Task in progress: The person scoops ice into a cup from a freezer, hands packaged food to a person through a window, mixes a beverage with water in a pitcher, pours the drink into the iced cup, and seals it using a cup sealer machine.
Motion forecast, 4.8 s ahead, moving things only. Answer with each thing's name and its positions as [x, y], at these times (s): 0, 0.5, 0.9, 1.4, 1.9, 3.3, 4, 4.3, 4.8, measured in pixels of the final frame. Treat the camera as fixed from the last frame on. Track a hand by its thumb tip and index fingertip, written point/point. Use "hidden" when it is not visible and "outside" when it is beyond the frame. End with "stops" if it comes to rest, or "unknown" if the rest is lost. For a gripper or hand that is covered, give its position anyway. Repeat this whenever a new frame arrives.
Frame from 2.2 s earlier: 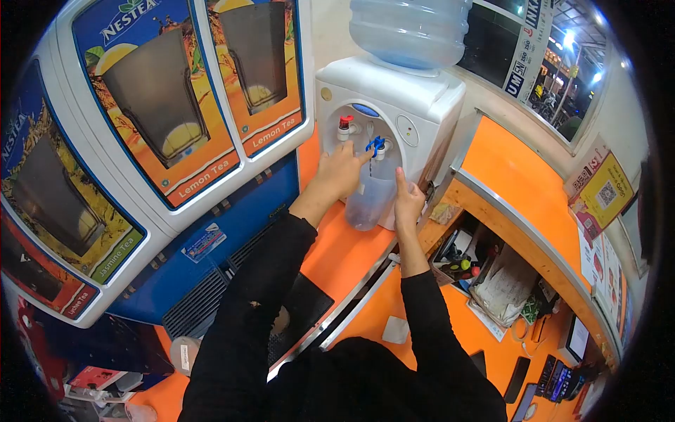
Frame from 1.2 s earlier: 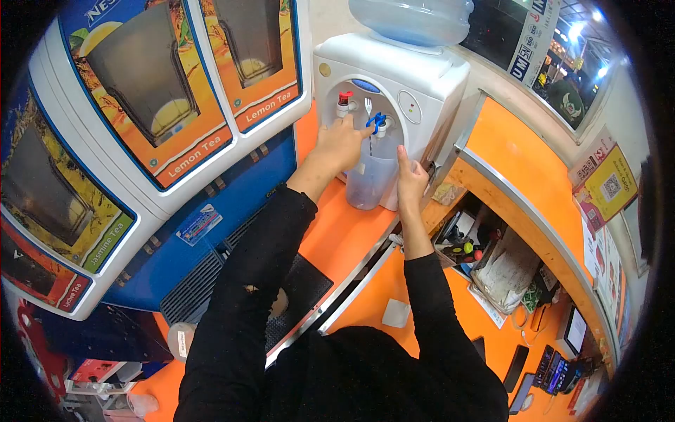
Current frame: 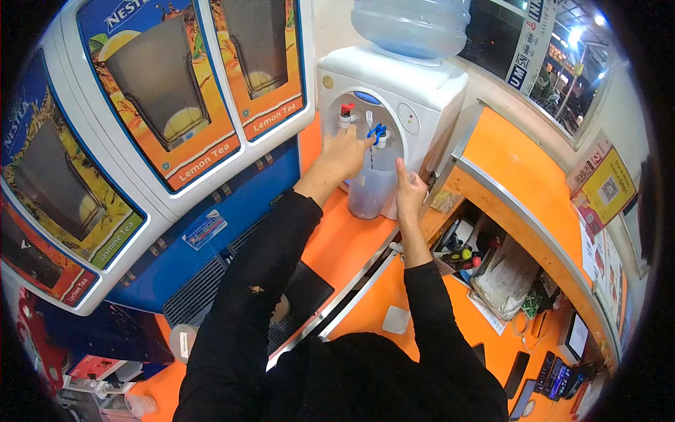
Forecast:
clear plastic pitcher: [373, 184] [373, 185] [365, 199] [331, 277] outside outside outside stops
long metal bar spoon with fork end: [371, 151] [371, 155] [359, 181] [290, 242] outside hidden hidden hidden hidden
left hand: [351, 155]/[373, 140] [358, 146]/[374, 130] [357, 150]/[357, 121] [352, 336]/[274, 246] outside outside outside outside outside
right hand: [399, 161]/[399, 183] [397, 162]/[401, 185] [391, 184]/[398, 206] [414, 262]/[402, 280] outside unknown

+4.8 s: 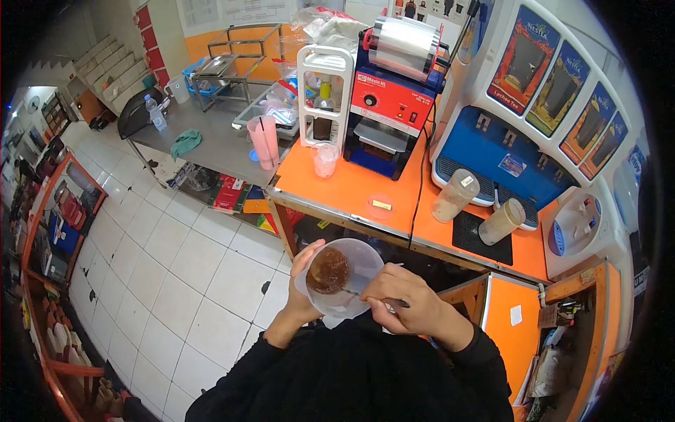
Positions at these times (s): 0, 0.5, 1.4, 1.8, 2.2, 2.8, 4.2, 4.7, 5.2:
clear plastic pitcher: [343, 277] [342, 302] [363, 281] [345, 265] [339, 268] [340, 266] [366, 228] [396, 200] [412, 194]
long metal bar spoon with fork end: [373, 299] [400, 327] [394, 297] [371, 281] [365, 270] [370, 271] [398, 227] [431, 188] [451, 173]
left hand: [351, 298]/[317, 245] [355, 310]/[309, 252] [366, 299]/[340, 243] [351, 290]/[322, 239] [347, 289]/[317, 241] [347, 285]/[316, 237] [371, 249]/[345, 198] [398, 219]/[374, 174] [417, 213]/[398, 170]
right hand: [376, 295]/[377, 292] [408, 332]/[404, 330] [396, 299]/[395, 290] [366, 281]/[366, 277] [361, 282]/[361, 278] [365, 273]/[364, 269] [398, 229]/[399, 225] [430, 192]/[432, 188] [450, 178]/[452, 170]

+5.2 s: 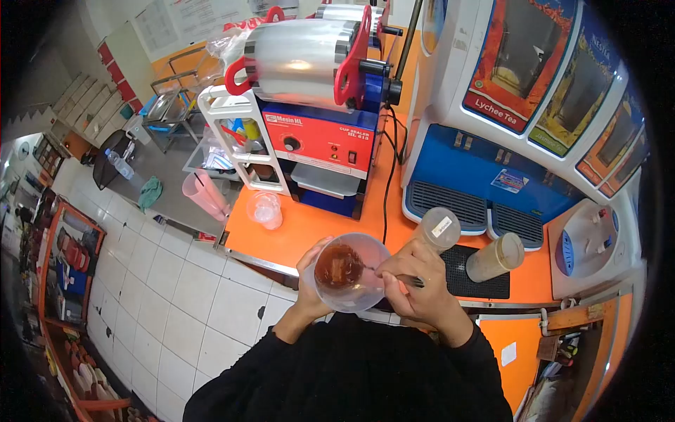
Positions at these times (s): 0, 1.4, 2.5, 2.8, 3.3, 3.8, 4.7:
clear plastic pitcher: [351, 273] [260, 218] [257, 210] [260, 202] [249, 200] [235, 199] [199, 202]
long metal bar spoon with fork end: [386, 274] [247, 188] [245, 184] [239, 184] [230, 188] [238, 189] [190, 187]
left hand: [360, 295]/[330, 244] [281, 228]/[282, 212] [266, 214]/[280, 206] [266, 211]/[283, 204] [248, 205]/[278, 202] [235, 204]/[267, 199] [225, 228]/[202, 202]
right hand: [385, 279]/[385, 273] [237, 186]/[244, 184] [226, 183]/[234, 180] [219, 184]/[231, 183] [209, 192]/[220, 191] [211, 195]/[222, 188] [321, 256]/[337, 234]

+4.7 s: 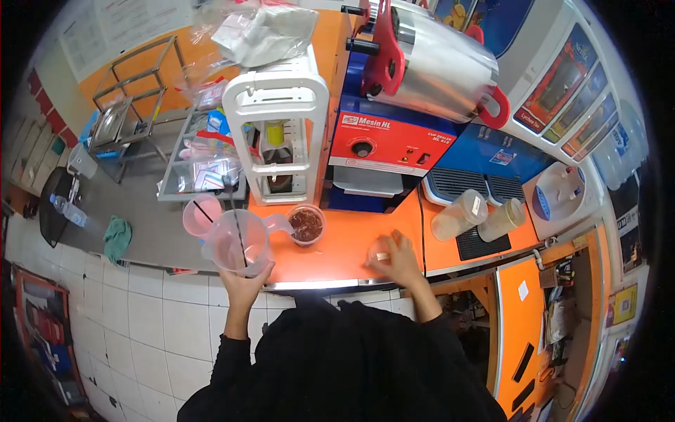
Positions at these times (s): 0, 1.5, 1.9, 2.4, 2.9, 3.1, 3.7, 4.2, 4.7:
clear plastic pitcher: [241, 243] [270, 216] [270, 216] [270, 216] [255, 218] [257, 217] [265, 216] stops
long metal bar spoon with fork end: [238, 227] [283, 203] [283, 203] [283, 203] [272, 204] [273, 199] [279, 194] stops
clear plastic cup with ice: [306, 225] [299, 229] [307, 230] [311, 252] [312, 257] [316, 266] [325, 249] [381, 185] [378, 198]
clear round jar lid with label: [381, 256] [514, 208] stops
metal sliding cup sealer tray: [367, 183] [367, 183] [367, 183] [367, 183] [367, 183] [367, 183] [368, 182] [375, 230] [380, 238]
left hand: [270, 264]/[226, 239] [332, 232]/[285, 216] [329, 234]/[286, 215] [332, 263]/[292, 234] [332, 268]/[294, 236] [334, 280]/[300, 244] [344, 276]/[315, 212] [402, 209]/[371, 145] [394, 217]/[368, 179]
right hand: [376, 259]/[387, 233] [507, 202]/[516, 192] [424, 214]/[424, 206] [353, 204]/[353, 206] [281, 229]/[290, 209] [288, 223]/[291, 199] [378, 190]/[369, 192] [375, 263]/[368, 264] [373, 269]/[366, 268]

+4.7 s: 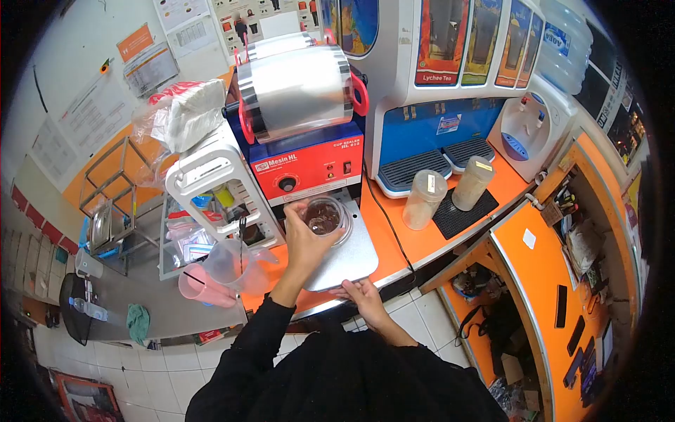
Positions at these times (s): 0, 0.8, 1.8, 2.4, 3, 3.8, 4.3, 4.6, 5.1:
metal sliding cup sealer tray: [343, 251] [339, 252] [352, 250] [321, 207] stops
cup sealer lever with black grip: [336, 12] [336, 12] [336, 12] [336, 12] [336, 12] [383, 26] [401, 152] [400, 147] [406, 107]
roll of plastic sealing film: [297, 92] [297, 92] [315, 96] [311, 91] [302, 80] [298, 84] [297, 84] [295, 90] [295, 90]
left hand: [341, 229]/[304, 206] [351, 227]/[329, 190] [322, 113]/[329, 58] [307, 118]/[318, 45] [314, 101]/[311, 35] [308, 103]/[317, 49] [311, 105]/[319, 52] [328, 120]/[339, 47] [316, 230]/[318, 228]
right hand: [345, 281]/[341, 282] [346, 282]/[342, 283] [345, 282]/[336, 276] [321, 213]/[313, 222] outside outside [445, 189]/[439, 194] [444, 188]/[439, 193] [452, 109]/[443, 135]

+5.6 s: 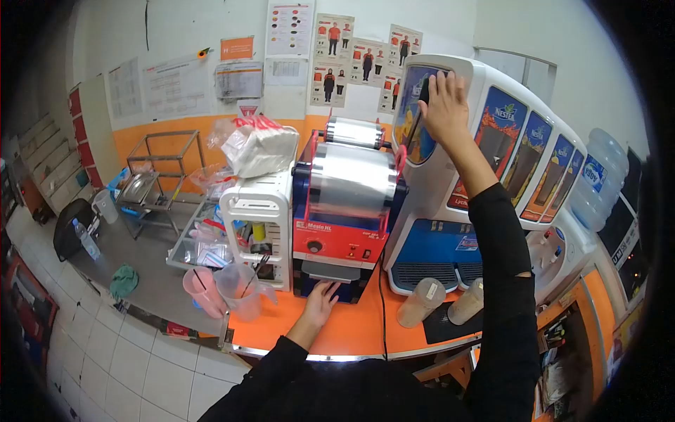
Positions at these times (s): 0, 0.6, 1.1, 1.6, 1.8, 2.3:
clear plastic cup with ice: [329, 288] [329, 288] [329, 288] [335, 285] [333, 291] [366, 301]
metal sliding cup sealer tray: [330, 272] [325, 306] [325, 307] [318, 311] [313, 314] [327, 278]
cup sealer lever with black grip: [424, 109] [410, 107] [410, 107] [410, 107] [410, 107] hidden
left hand: [327, 283]/[329, 278] [322, 349]/[325, 347] [319, 307]/[317, 300] [327, 313]/[325, 306] [331, 333]/[330, 326] [322, 297]/[330, 300]
right hand: [425, 101]/[434, 75] [331, 214]/[328, 170] [329, 212]/[323, 177] [319, 290]/[344, 271] [320, 297]/[341, 272] [361, 316]/[363, 281]

